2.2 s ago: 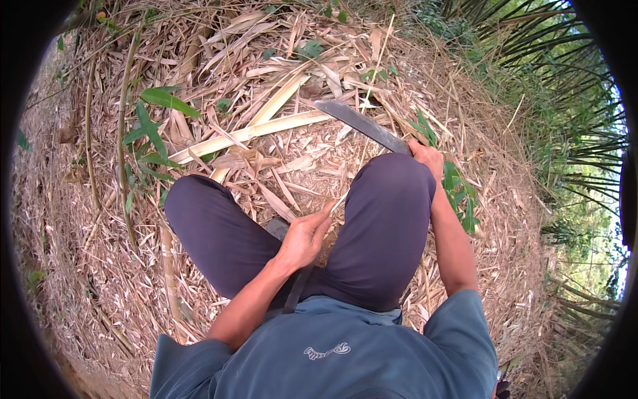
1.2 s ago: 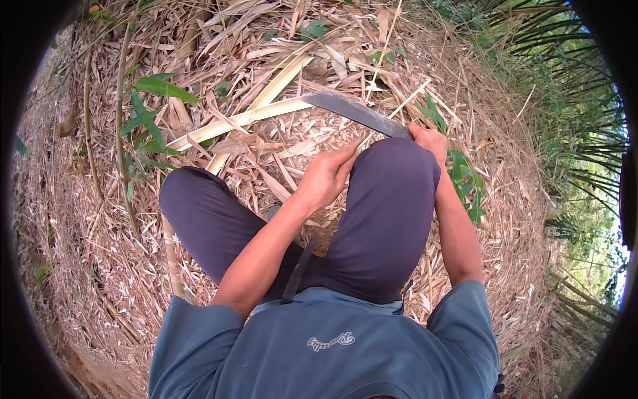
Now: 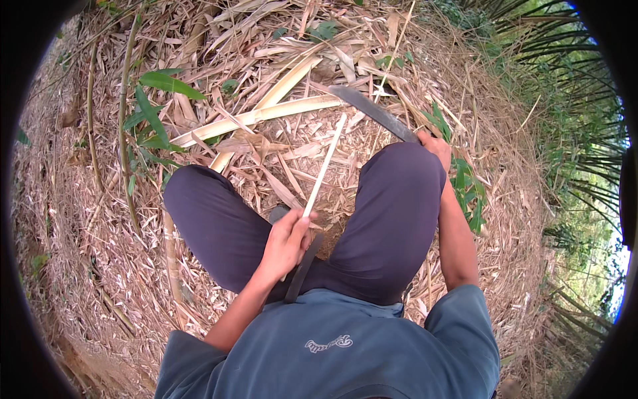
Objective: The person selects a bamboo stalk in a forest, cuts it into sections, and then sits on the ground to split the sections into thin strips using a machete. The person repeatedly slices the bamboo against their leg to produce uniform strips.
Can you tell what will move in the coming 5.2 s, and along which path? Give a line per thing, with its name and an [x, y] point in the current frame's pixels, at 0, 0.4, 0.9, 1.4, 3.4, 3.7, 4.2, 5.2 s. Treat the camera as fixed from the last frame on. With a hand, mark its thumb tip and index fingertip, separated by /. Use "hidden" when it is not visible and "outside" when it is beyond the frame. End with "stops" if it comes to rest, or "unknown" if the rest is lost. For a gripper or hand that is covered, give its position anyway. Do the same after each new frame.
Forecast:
machete with wooden handle: [385, 120] [371, 123] [375, 124] [378, 121] [343, 86] [355, 97] [367, 88] [441, 61]
thin bamboo strip: [324, 168] [383, 112] [395, 121] [410, 124] [244, 74] [229, 97] [225, 99] [287, 55]
left hand: [308, 216]/[317, 216] [370, 129]/[375, 141] [368, 149]/[363, 156] [356, 173]/[350, 177] [253, 81]/[265, 72] [176, 85]/[182, 71] [160, 97]/[158, 82] [248, 108]/[248, 119]
right hand: [411, 143]/[419, 141] [403, 141]/[411, 138] [403, 144]/[412, 141] [407, 143]/[415, 140] [320, 133]/[330, 139] [335, 126]/[337, 137] [341, 110]/[345, 124] [408, 69]/[402, 78]

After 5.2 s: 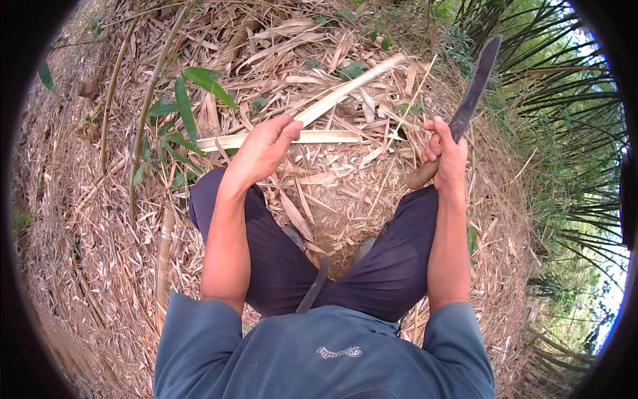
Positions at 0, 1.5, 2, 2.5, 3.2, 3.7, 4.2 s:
machete with wooden handle: [462, 118] [372, 95] [356, 110] [339, 117] [360, 101] [367, 87] [428, 91]
thin bamboo strip: [344, 90] [360, 122] [368, 127] [355, 104] [357, 123] [360, 121] [317, 86]
left hand: [302, 126]/[295, 136] [342, 158]/[341, 172] [346, 166]/[340, 180] [336, 144]/[340, 157] [339, 158]/[335, 171] [342, 160]/[336, 177] [311, 129]/[317, 146]
right hand: [435, 121]/[428, 128] [385, 131]/[390, 126] [401, 120]/[405, 119] [377, 135]/[384, 137] [372, 132]/[379, 132] [390, 115]/[396, 118] [414, 115]/[385, 125]

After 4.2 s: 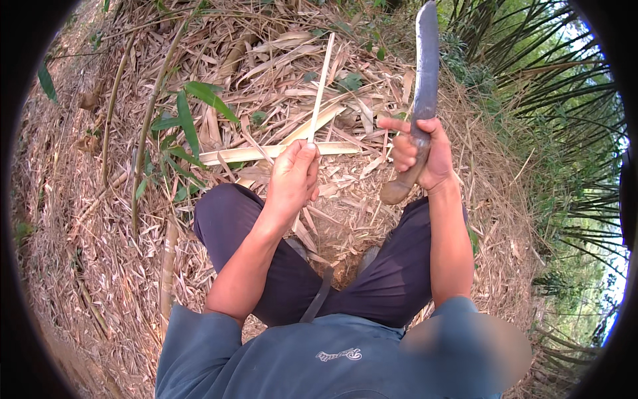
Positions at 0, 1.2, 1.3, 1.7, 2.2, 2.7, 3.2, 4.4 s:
machete with wooden handle: [425, 100] [305, 158] [304, 142] [319, 122] [301, 159] [350, 90] [437, 72] [448, 76]
thin bamboo strip: [318, 100] [256, 124] [258, 114] [350, 111] [350, 112] [350, 123] [364, 124] [337, 104]
left hand: [313, 142]/[320, 158] [278, 125]/[283, 134] [275, 128]/[284, 137] [326, 152]/[337, 165] [324, 152]/[326, 173] [327, 163]/[328, 180] [338, 175]/[344, 188] [318, 149]/[329, 146]
right hand: [412, 124]/[385, 136] [326, 206]/[324, 212] [330, 197]/[332, 199] [366, 148]/[380, 149] [357, 153]/[368, 151] [380, 126]/[392, 132] [424, 105]/[427, 114] [419, 106]/[417, 117]

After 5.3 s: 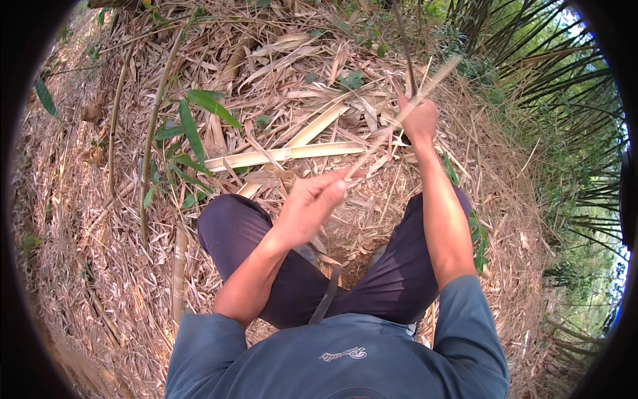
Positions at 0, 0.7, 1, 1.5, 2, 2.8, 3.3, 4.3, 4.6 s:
machete with wooden handle: [410, 68] [374, 85] [410, 75] [449, 66] [300, 137] [307, 129] [342, 87] [420, 101] [424, 101]
thin bamboo strip: [389, 130] [261, 147] [295, 157] [364, 148] [331, 100] [346, 117] [325, 120] [228, 305] [225, 291]
left hand: [340, 183]/[355, 171] [296, 137]/[294, 132] [342, 179]/[347, 166] [326, 182]/[328, 189] [313, 155]/[320, 160] [324, 168]/[331, 181] [312, 163]/[316, 171] [247, 311]/[251, 312] [241, 304]/[241, 303]
right hand: [397, 101]/[399, 112] [347, 124]/[346, 129] [381, 107]/[384, 115] [416, 93]/[414, 103] [350, 143]/[359, 141] [355, 135]/[362, 136] [363, 121]/[369, 127] [413, 104]/[418, 109] [415, 104]/[421, 110]

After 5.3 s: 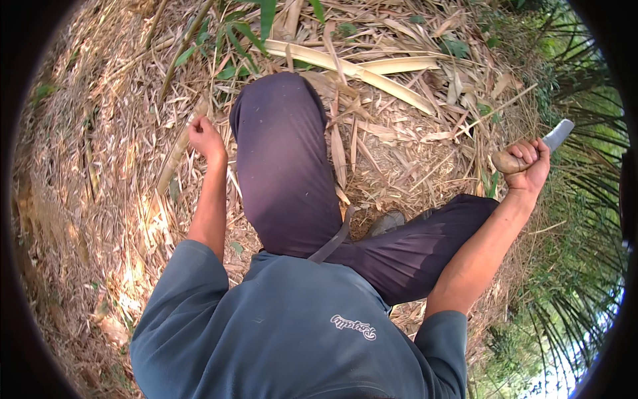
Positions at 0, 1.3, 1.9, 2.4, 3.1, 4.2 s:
machete with wooden handle: [544, 145] [554, 157] [550, 151] [551, 136] [551, 130] hidden
wide split bamboo slat: [354, 71] [360, 79] [367, 65] [435, 60] [478, 26] [495, 65]
left hand: [201, 117]/[202, 117] [282, 58]/[278, 58] [308, 41]/[305, 38] [426, 31]/[424, 47] [470, 5]/[468, 4] [503, 76]/[498, 69]
right hand: [539, 137]/[537, 146] [539, 151]/[532, 156] [537, 141]/[530, 145] [533, 130]/[526, 137] [528, 133]/[518, 139] [599, 129]/[562, 121]

